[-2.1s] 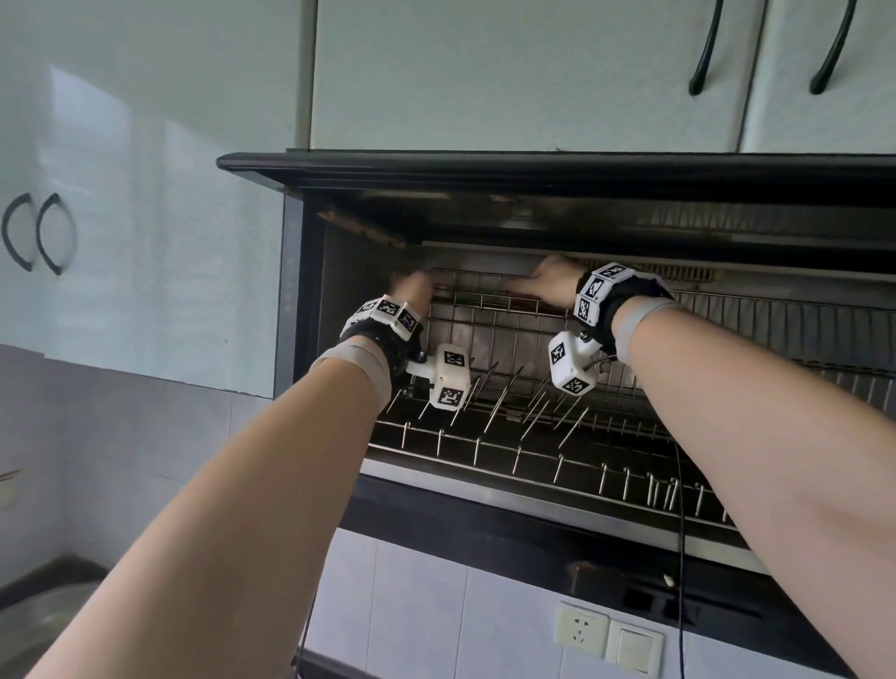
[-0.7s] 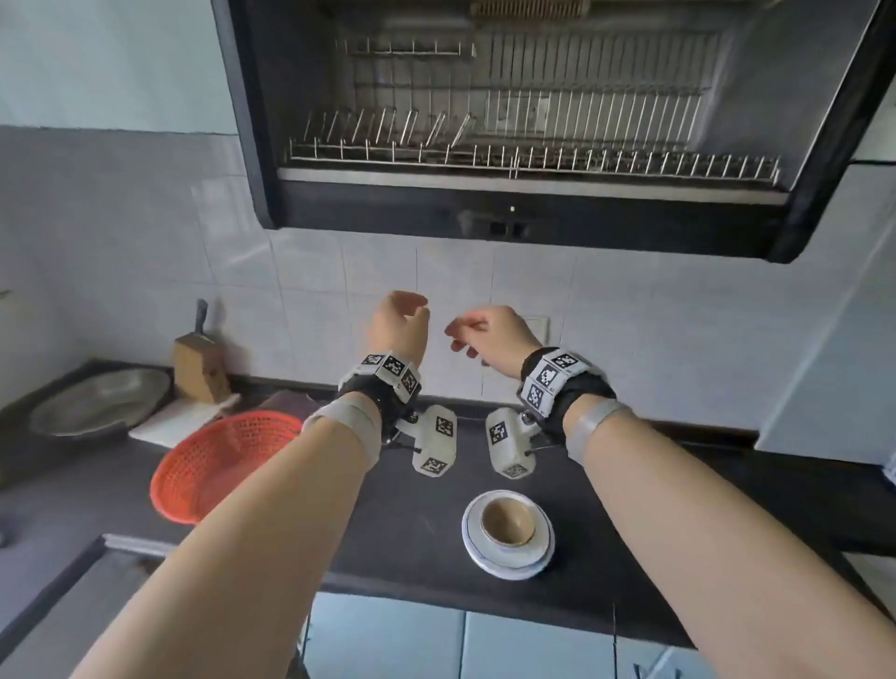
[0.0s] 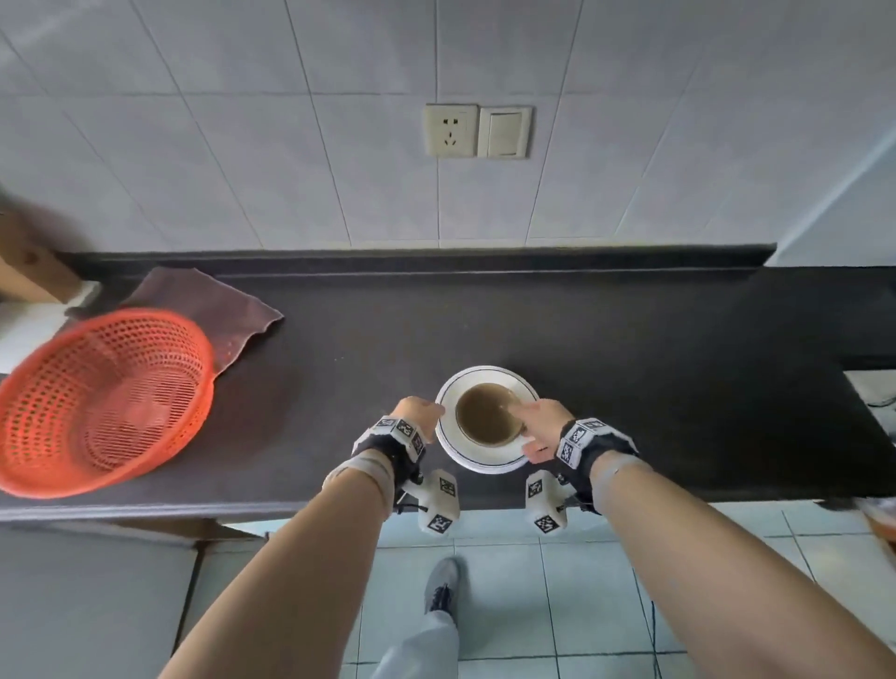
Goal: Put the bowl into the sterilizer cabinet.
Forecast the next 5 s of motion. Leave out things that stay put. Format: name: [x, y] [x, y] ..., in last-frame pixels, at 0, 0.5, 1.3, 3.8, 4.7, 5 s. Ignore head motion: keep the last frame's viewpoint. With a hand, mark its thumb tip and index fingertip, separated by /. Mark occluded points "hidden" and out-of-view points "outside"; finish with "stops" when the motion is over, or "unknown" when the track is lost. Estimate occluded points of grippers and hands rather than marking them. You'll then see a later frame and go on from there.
brown bowl: [487, 413] [503, 392] outside outside outside outside
white and blue bowl: [499, 459] [493, 414] hidden outside outside outside
left hand: [444, 412]/[446, 421] [488, 362]/[485, 382] outside outside outside [458, 268]/[460, 295]
right hand: [507, 407]/[515, 421] [524, 407]/[520, 413] outside outside outside [540, 256]/[542, 267]

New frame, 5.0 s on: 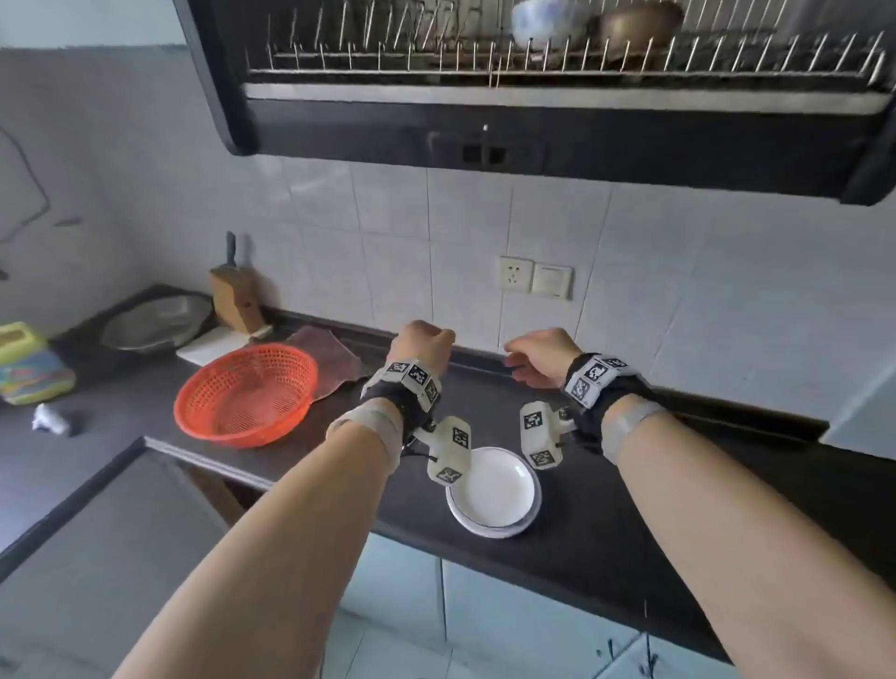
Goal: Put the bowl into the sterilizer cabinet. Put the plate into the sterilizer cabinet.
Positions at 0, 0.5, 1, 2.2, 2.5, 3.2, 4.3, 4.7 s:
white plate with thin dark rim: [494, 487] [494, 487] [489, 489] [468, 430] [474, 426] [423, 366] outside outside
blue floral rimmed plate: hidden hidden hidden [491, 492] [501, 493] [477, 424] [266, 4] outside
left hand: [451, 339]/[449, 355] [445, 480]/[444, 483] [449, 493]/[447, 495] [460, 442]/[455, 442] [468, 438]/[461, 440] [426, 374]/[417, 387] outside outside
right hand: [507, 348]/[507, 354] [514, 488]/[524, 499] [528, 500]/[529, 504] [508, 512]/[529, 525] [527, 519]/[535, 526] [507, 404]/[509, 413] outside outside

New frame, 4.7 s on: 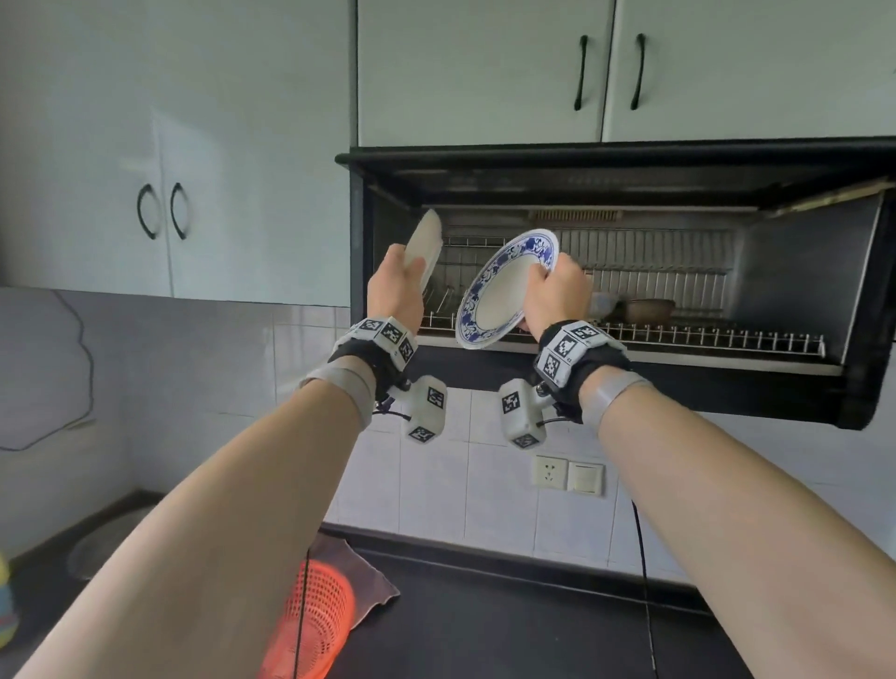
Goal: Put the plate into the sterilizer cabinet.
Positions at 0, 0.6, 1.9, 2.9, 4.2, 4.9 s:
white plate with thin dark rim: [423, 249] [432, 237] [423, 263] [418, 281] stops
blue floral rimmed plate: [505, 288] [480, 256] [459, 275] [466, 285] stops
blue floral rimmed plate: outside outside outside outside outside [621, 568]
left hand: [415, 257]/[410, 258] [422, 235]/[419, 239] [418, 268]/[416, 244] [420, 399]/[432, 382] outside [596, 574]/[593, 592]
right hand: [540, 263]/[540, 272] [506, 231]/[509, 241] [474, 241]/[474, 253] [486, 373]/[478, 386] outside [652, 574]/[646, 592]

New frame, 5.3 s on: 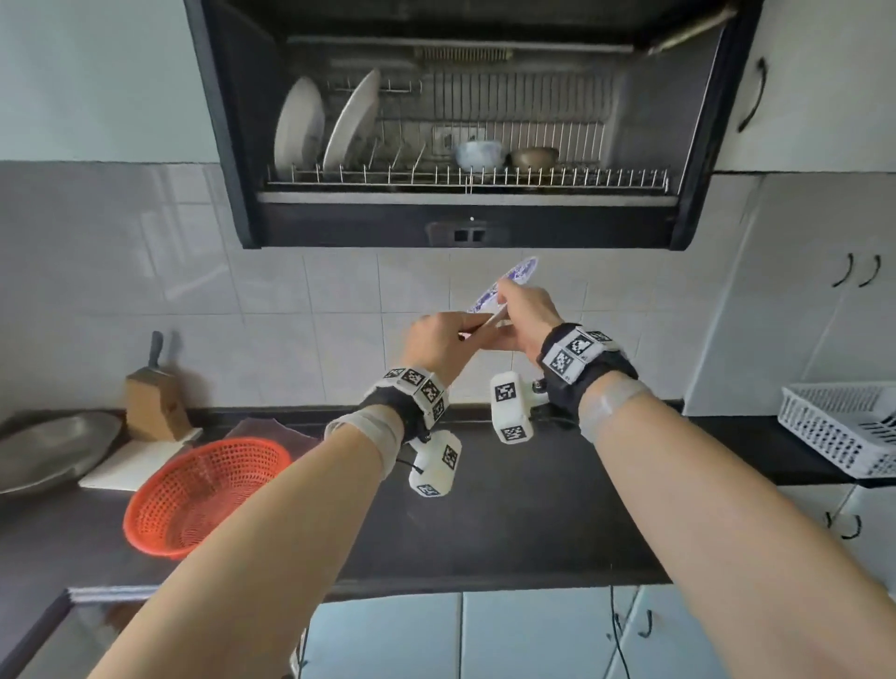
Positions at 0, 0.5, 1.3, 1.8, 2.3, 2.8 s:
blue floral rimmed plate: [504, 291] [366, 169] [388, 81] [373, 103] [365, 101] [358, 110]
left hand: [502, 319]/[495, 319] [341, 209]/[340, 218] [342, 116]/[330, 115] [335, 118]/[343, 124] [332, 116]/[341, 130] [339, 114]/[339, 113]
right hand: [497, 294]/[491, 306] [444, 183]/[438, 180] [418, 93]/[429, 102] [403, 106]/[409, 123] [373, 100]/[402, 134] [396, 80]/[424, 105]

